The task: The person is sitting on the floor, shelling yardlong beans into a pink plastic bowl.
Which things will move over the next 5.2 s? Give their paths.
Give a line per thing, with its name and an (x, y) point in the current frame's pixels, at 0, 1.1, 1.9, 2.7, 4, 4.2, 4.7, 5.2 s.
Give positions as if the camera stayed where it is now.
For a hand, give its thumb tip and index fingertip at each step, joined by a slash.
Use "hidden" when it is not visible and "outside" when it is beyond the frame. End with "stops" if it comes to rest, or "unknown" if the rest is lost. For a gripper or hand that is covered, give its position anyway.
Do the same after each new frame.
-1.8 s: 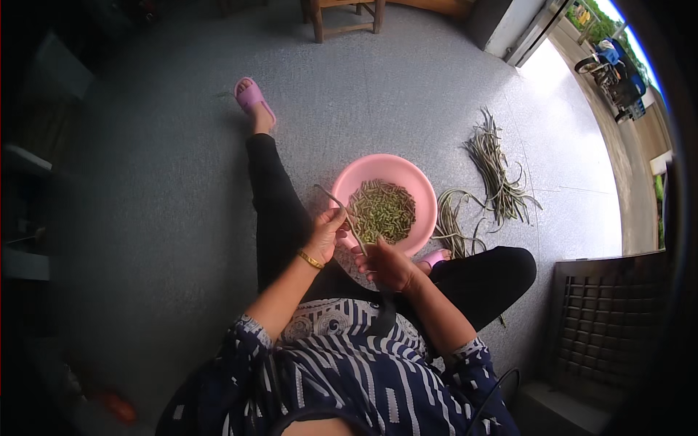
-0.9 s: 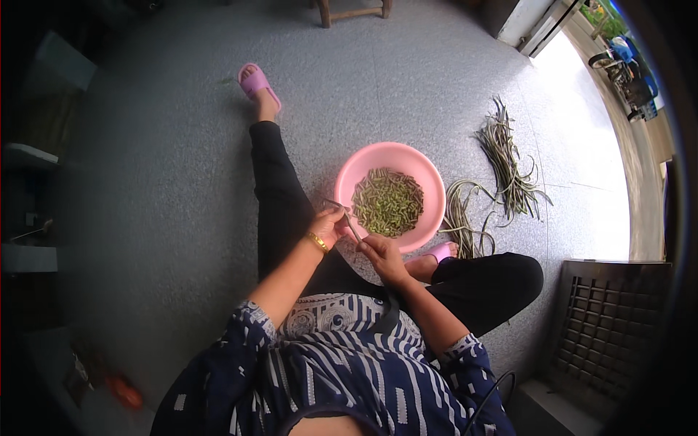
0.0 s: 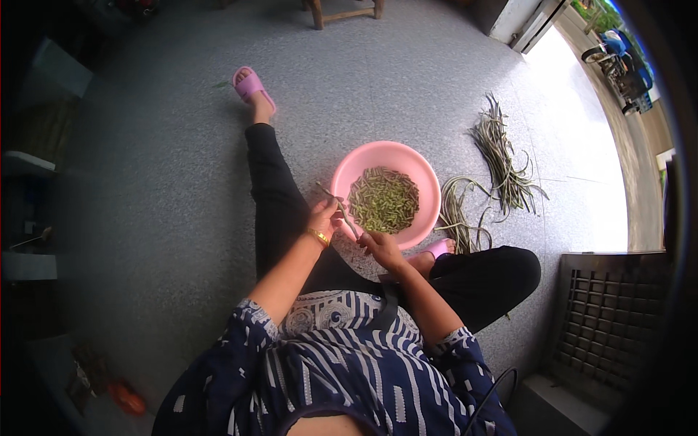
left hand: (335, 199)/(340, 199) (334, 199)/(337, 201) (332, 200)/(335, 201) (346, 212)/(350, 214) (335, 201)/(339, 205) (334, 198)/(336, 203) stops
right hand: (360, 244)/(363, 248) (370, 228)/(364, 239) (371, 235)/(368, 245) (353, 248)/(357, 246) (378, 222)/(353, 246) (381, 221)/(355, 244) (369, 246)/(359, 244) (370, 242)/(365, 240)

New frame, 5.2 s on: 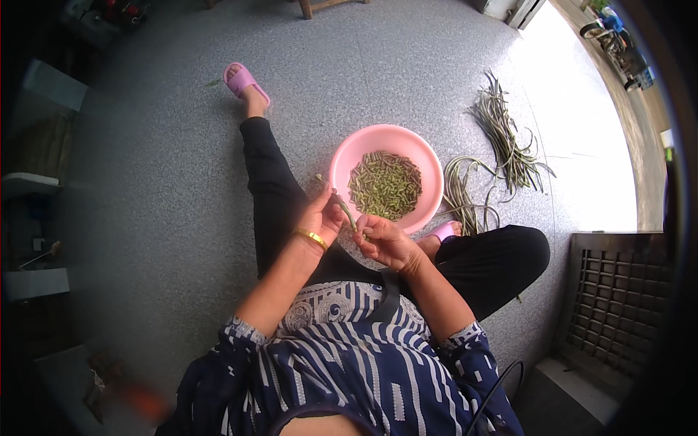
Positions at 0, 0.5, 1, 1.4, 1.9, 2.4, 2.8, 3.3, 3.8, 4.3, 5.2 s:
yardlong bean pod: (339, 202) (330, 197) (328, 196) (322, 199) (337, 204) (341, 213) (343, 207) (334, 208) (355, 208) (348, 211) (350, 204)
left hand: (326, 184)/(330, 191) (326, 185)/(325, 192) (329, 187)/(324, 195) (320, 187)/(320, 196) (331, 190)/(330, 194) (332, 196)/(332, 201) (340, 194)/(340, 200) (332, 194)/(332, 201) (350, 198)/(355, 200) (346, 199)/(351, 201) (345, 194)/(351, 194)
right hand: (369, 229)/(364, 227) (409, 185)/(406, 179) (356, 222)/(359, 232) (350, 250)/(354, 244) (360, 225)/(359, 233) (347, 247)/(352, 244) (360, 222)/(359, 231) (337, 262)/(347, 260) (363, 220)/(356, 235) (351, 241)/(355, 242) (365, 218)/(360, 234)

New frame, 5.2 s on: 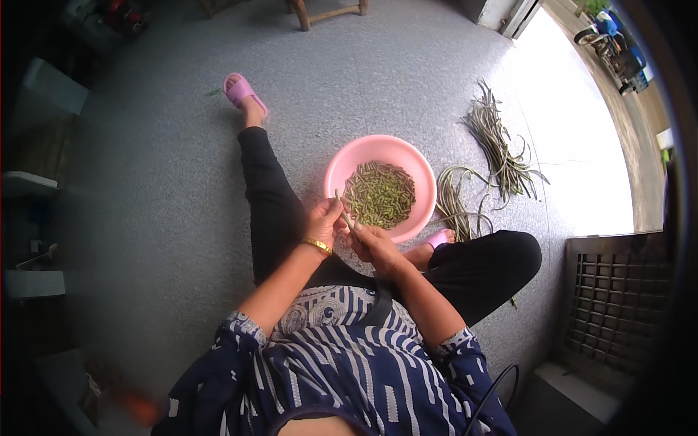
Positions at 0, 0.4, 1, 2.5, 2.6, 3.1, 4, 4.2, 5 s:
yardlong bean pod: (344, 211) (345, 221) (348, 218) (331, 202) (332, 201) (401, 211) (371, 222) stops
left hand: (339, 202)/(345, 201) (343, 210)/(348, 209) (347, 207)/(348, 208) (335, 189)/(342, 190) (335, 189)/(342, 191) (393, 201)/(395, 199) (370, 209)/(370, 210) (365, 209)/(367, 212) (361, 216)/(367, 218)
right hand: (358, 224)/(353, 240) (348, 240)/(350, 249) (355, 225)/(352, 237) (460, 191)/(447, 199) (466, 184)/(455, 191) (413, 223)/(411, 233) (376, 228)/(368, 242) (368, 232)/(366, 239) (366, 233)/(362, 237)

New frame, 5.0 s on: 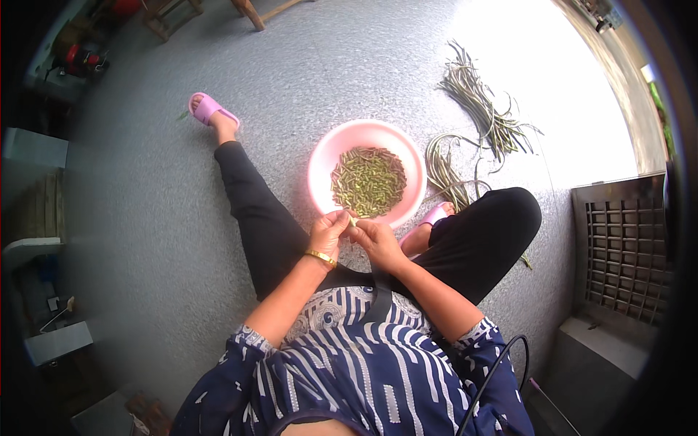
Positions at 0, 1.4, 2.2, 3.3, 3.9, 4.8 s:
yardlong bean pod: hidden hidden hidden (312, 206) (327, 221) (320, 196)
left hand: (345, 213)/(352, 213) (340, 208)/(332, 194) (334, 212)/(336, 207) (313, 204)/(316, 204) (322, 206)/(327, 206) (320, 192)/(323, 193)
right hand: (352, 231)/(350, 234) (420, 169)/(422, 166) (452, 145)/(458, 144) (351, 227)/(349, 248) (336, 255)/(342, 255) (341, 240)/(347, 242)

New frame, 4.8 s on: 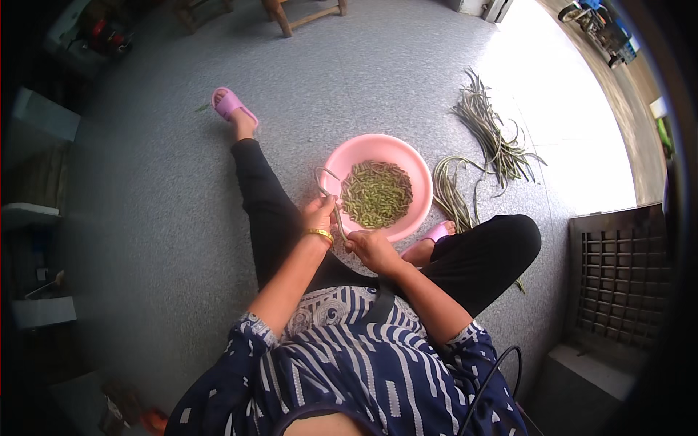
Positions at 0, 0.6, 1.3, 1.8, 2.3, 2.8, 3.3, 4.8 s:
yardlong bean pod: (333, 199) (326, 185) (342, 193) (335, 190) (342, 191) (344, 191) (335, 193) (339, 196)
left hand: (333, 196)/(335, 198) (327, 183)/(331, 186) (344, 194)/(348, 197) (339, 191)/(343, 194) (342, 195)/(345, 196) (346, 194)/(351, 198) (335, 193)/(339, 195) (338, 197)/(342, 197)
right hand: (349, 243)/(354, 246) (360, 224)/(354, 236) (340, 265)/(344, 265) (357, 225)/(353, 238) (341, 262)/(343, 261) (358, 225)/(356, 240) (355, 240)/(353, 251) (351, 231)/(351, 244)

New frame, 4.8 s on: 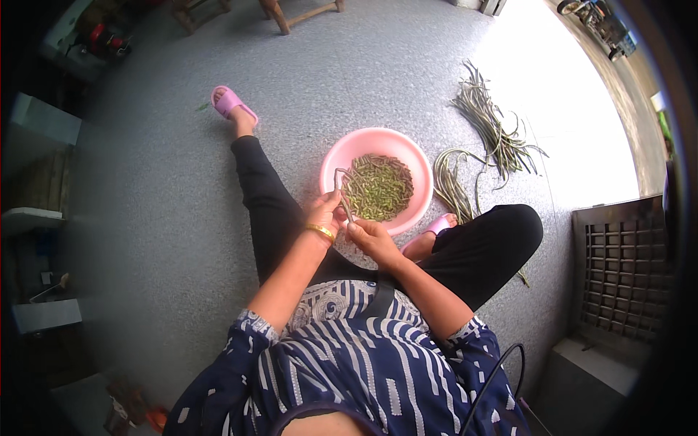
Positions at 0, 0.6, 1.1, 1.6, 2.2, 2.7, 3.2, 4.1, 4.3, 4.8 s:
left hand: (337, 191)/(341, 191) (337, 193)/(342, 194) (340, 194)/(345, 197) (340, 196)/(345, 198) (342, 196)/(348, 200) (341, 195)/(347, 199) (349, 200)/(355, 206) (351, 204)/(359, 208) (351, 203)/(359, 207) (343, 202)/(351, 206)
right hand: (350, 225)/(350, 238) (357, 227)/(353, 240) (350, 228)/(352, 232) (351, 250)/(350, 253) (355, 224)/(358, 230) (353, 229)/(349, 240) (353, 225)/(351, 230) (371, 209)/(365, 224) (394, 186)/(379, 194) (360, 217)/(363, 214)

